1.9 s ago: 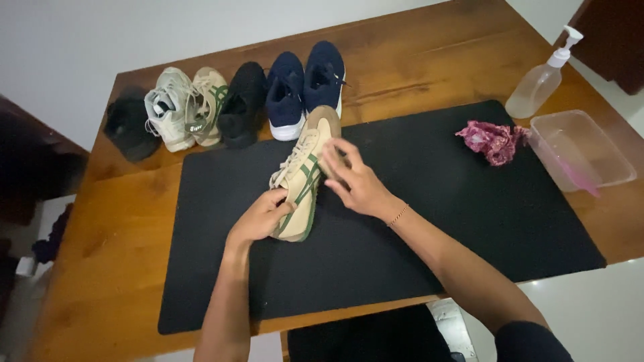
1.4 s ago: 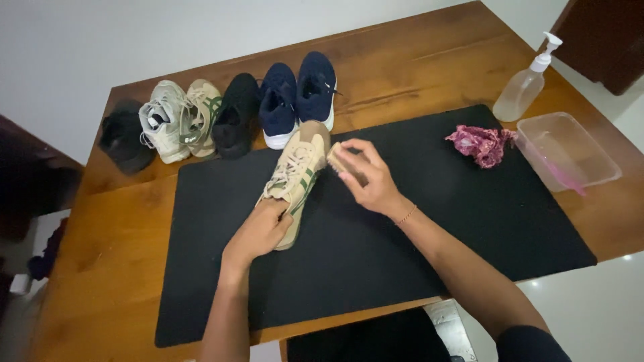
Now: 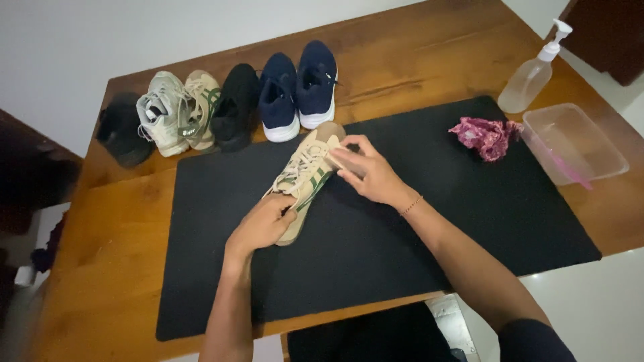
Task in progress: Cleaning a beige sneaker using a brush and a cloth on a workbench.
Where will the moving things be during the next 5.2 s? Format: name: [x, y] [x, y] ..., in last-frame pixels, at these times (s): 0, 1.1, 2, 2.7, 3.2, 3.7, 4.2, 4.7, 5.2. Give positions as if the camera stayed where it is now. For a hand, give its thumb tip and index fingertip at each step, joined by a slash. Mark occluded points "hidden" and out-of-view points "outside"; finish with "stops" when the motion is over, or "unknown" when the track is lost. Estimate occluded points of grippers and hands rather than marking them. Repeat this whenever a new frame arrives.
wooden shoe brush: [343, 162] [339, 166] [336, 170] [336, 171] [339, 171] [348, 171] [498, 164] [509, 177] [520, 190]
pink patterned cloth: [485, 137] [485, 137] [485, 137] [485, 137] [485, 137] [485, 137] [485, 137] [468, 131] [350, 159]
left hand: [294, 210]/[298, 217] [294, 209]/[299, 218] [294, 210]/[306, 209] [296, 213]/[307, 206] [295, 213]/[309, 207] [289, 216]/[289, 215] [290, 214]/[285, 222] [294, 212]/[294, 221] [293, 211]/[309, 205]
right hand: [340, 172]/[331, 152] [336, 177]/[327, 158] [335, 183]/[323, 164] [332, 182]/[322, 164] [334, 182]/[323, 163] [338, 180]/[326, 163] [484, 177]/[481, 158] [460, 138]/[474, 113] [341, 167]/[339, 161]

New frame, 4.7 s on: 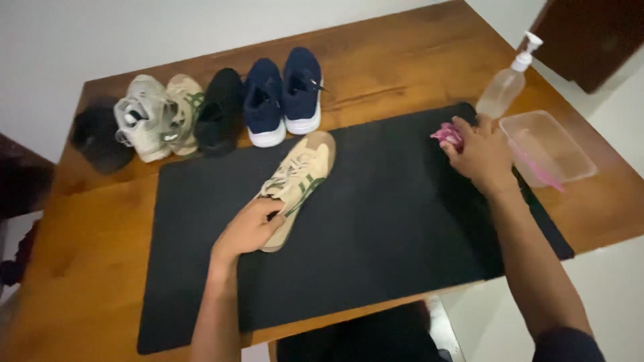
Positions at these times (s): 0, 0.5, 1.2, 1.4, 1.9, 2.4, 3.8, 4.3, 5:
beige sneaker with green stripes: [295, 187] [297, 186] [290, 185] [287, 185] [283, 185] [283, 185] [282, 183] [301, 187] [297, 185]
wooden shoe brush: [488, 179] [499, 192] [499, 192] [499, 192] [499, 192] [499, 192] [550, 139] [313, 227] [293, 237]
pink patterned cloth: [450, 136] [336, 162] [304, 182] [304, 170] [297, 239] [454, 138] [449, 151] stops
left hand: [281, 215]/[282, 224] [280, 215]/[296, 208] [278, 211]/[291, 203] [274, 206]/[288, 200] [255, 207]/[270, 198] [273, 210]/[275, 199] [271, 208]/[275, 204] [285, 199]/[289, 181] [255, 204]/[285, 189]
right hand: [442, 142]/[455, 118] [328, 170]/[327, 164] [306, 194]/[299, 186] [306, 183]/[301, 175] [301, 247]/[282, 241] [449, 141]/[439, 128] [551, 143]/[549, 149] [315, 245]/[296, 219] [295, 253]/[276, 240]

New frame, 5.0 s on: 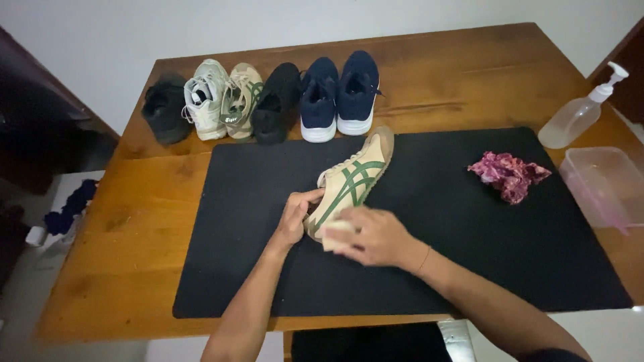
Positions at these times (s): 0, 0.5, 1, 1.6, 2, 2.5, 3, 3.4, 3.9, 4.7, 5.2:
wooden shoe brush: [341, 235] [349, 223] [357, 214] [364, 204] [366, 213] [367, 206] [363, 205] [357, 213] [352, 214] [339, 219] [352, 191]
right hand: [337, 251]/[320, 236] [346, 240]/[330, 222] [351, 232]/[339, 213] [358, 219]/[343, 199] [358, 226]/[343, 205] [361, 220]/[346, 197] [358, 221]/[346, 202] [353, 230]/[340, 212] [349, 231]/[339, 214] [335, 233]/[323, 220] [347, 208]/[336, 192]

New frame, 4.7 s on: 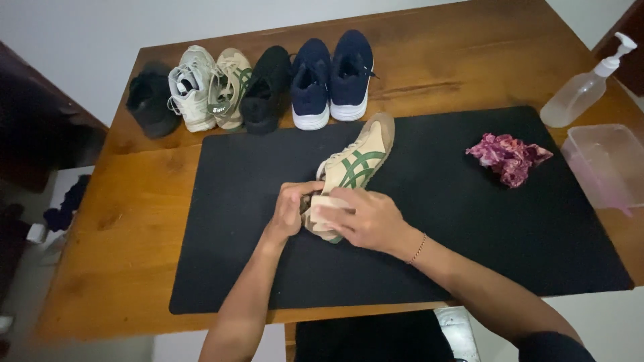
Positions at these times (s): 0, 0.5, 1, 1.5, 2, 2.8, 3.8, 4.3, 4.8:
wooden shoe brush: [330, 210] [342, 182] [356, 170] [361, 175] [362, 181] [361, 182] [366, 180] [477, 187] [572, 217]
left hand: [295, 188]/[329, 183] [295, 194]/[328, 189] [316, 193]/[336, 191] [309, 194]/[322, 201] [312, 194]/[319, 206] [318, 193]/[324, 203] [317, 197]/[325, 192] stops
right hand: [327, 224]/[315, 211] [340, 197]/[328, 181] [350, 185]/[344, 168] [356, 189]/[350, 173] [358, 196]/[348, 180] [354, 199]/[345, 184] [359, 194]/[351, 175] [474, 203]/[467, 184] [508, 175]/[519, 147]

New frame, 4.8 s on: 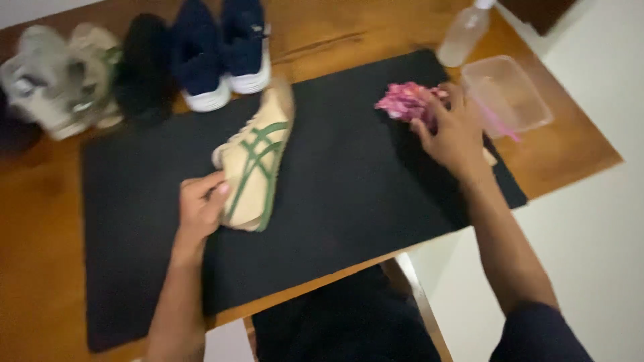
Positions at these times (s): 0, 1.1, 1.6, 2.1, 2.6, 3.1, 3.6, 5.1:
wooden shoe brush: [486, 155] [486, 155] [486, 155] [486, 155] [497, 118] [509, 80] [496, 90] [287, 232]
pink patterned cloth: [411, 104] [258, 204] [261, 192] [271, 221] [353, 173] stops
left hand: [226, 185]/[234, 177] [228, 184]/[241, 189] [228, 182]/[243, 190] [227, 188]/[239, 186] [245, 220]/[236, 204] [241, 229]/[229, 213] [284, 226]/[274, 219] [273, 207]/[256, 232]
right hand: [414, 122]/[419, 93] [258, 221]/[247, 216] [264, 204]/[249, 199] [274, 230]/[258, 224] [438, 139]/[442, 118] [505, 81]/[511, 65] [485, 79]/[507, 96] [300, 244]/[276, 244]

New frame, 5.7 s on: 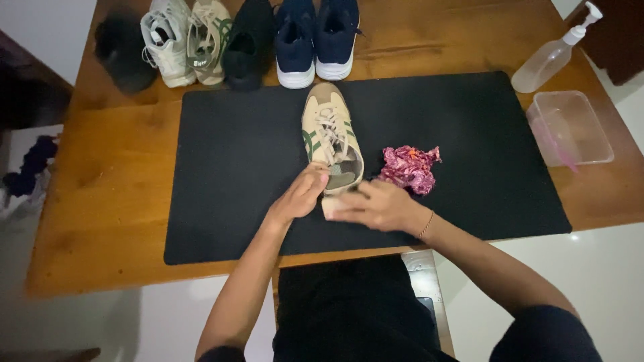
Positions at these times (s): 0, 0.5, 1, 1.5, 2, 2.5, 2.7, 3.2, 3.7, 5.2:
beige sneaker with green stripes: [331, 141] [331, 141] [333, 141] [331, 144] [333, 143] [334, 143] [333, 143] [333, 142] [332, 142] [343, 146]
wooden shoe brush: [339, 207] [334, 209] [339, 213] [348, 216] [355, 209] [362, 210] [369, 202] [353, 206] [338, 218] [529, 135]
left hand: [327, 173]/[317, 194] [315, 178]/[319, 196] [319, 178]/[320, 196] [329, 181]/[313, 196] [335, 182]/[316, 199] [335, 180]/[317, 197] [334, 179]/[316, 197] [337, 180]/[316, 198] [326, 172]/[313, 193] [346, 202]/[329, 197]
right hand: [359, 220]/[330, 215] [344, 219]/[324, 215] [345, 225]/[329, 219] [363, 227]/[338, 223] [364, 214]/[340, 221] [360, 213]/[346, 224] [367, 209]/[351, 217] [357, 212]/[338, 218] [341, 223]/[327, 221] [503, 144]/[508, 126]

